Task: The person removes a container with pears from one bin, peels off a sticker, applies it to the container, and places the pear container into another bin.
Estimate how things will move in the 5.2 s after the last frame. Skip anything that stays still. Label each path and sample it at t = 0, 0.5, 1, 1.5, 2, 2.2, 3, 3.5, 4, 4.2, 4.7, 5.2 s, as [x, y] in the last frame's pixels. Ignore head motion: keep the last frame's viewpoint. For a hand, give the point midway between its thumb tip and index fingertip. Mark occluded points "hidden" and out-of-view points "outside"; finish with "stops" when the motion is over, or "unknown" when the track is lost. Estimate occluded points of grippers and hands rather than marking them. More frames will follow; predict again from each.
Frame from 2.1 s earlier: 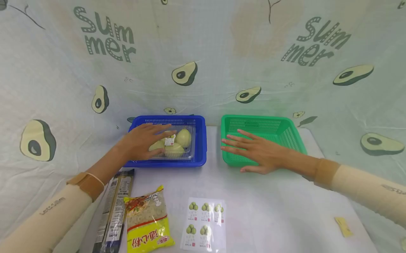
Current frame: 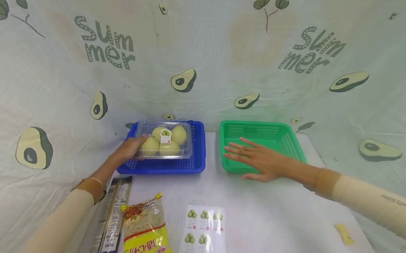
clear plastic container of pears: [164, 141] [172, 151] [192, 180] [206, 202] [209, 203] stops
left hand: [143, 145] [149, 148] [168, 177] [182, 199] [184, 205] [182, 206] [184, 200] [185, 198] [183, 191] [184, 190] stops
right hand: [234, 168] [228, 161] [226, 167] [229, 172] [231, 179] [231, 183] [232, 199] [233, 199] [223, 238] [218, 251] [213, 250] [213, 248]

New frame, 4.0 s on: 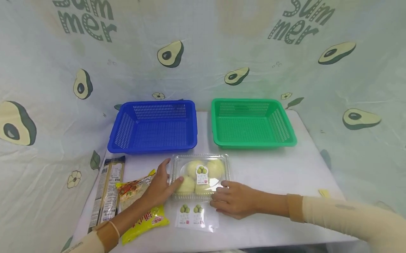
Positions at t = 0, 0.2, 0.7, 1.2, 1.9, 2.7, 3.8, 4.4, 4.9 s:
right hand: [215, 209] [211, 221] [206, 222] [206, 220] [202, 221] [200, 220] [202, 217] [198, 224] [199, 223]

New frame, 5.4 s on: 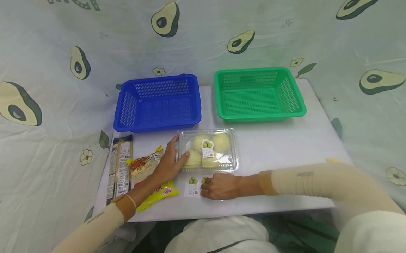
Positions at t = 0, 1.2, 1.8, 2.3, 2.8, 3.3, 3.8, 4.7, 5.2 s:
right hand: [208, 195] [212, 192] [212, 192] [211, 192] [214, 192] [213, 191] [214, 191] stops

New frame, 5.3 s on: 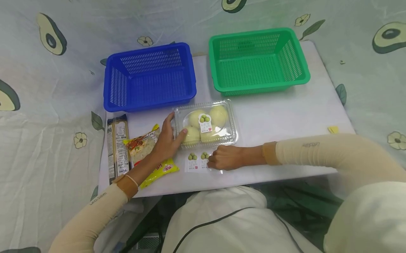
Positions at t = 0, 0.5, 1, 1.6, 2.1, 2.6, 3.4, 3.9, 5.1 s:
right hand: [214, 165] [217, 164] [214, 165] [215, 167] [212, 168] [214, 164] [212, 162] [205, 168] [208, 168]

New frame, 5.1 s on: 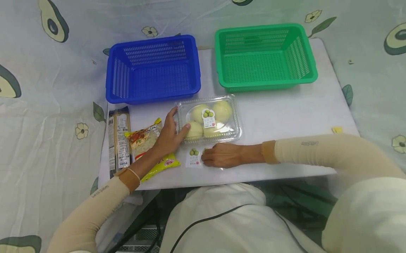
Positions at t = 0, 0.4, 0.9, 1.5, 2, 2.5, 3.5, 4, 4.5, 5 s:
right hand: [210, 165] [204, 166] [197, 166] [194, 167] stops

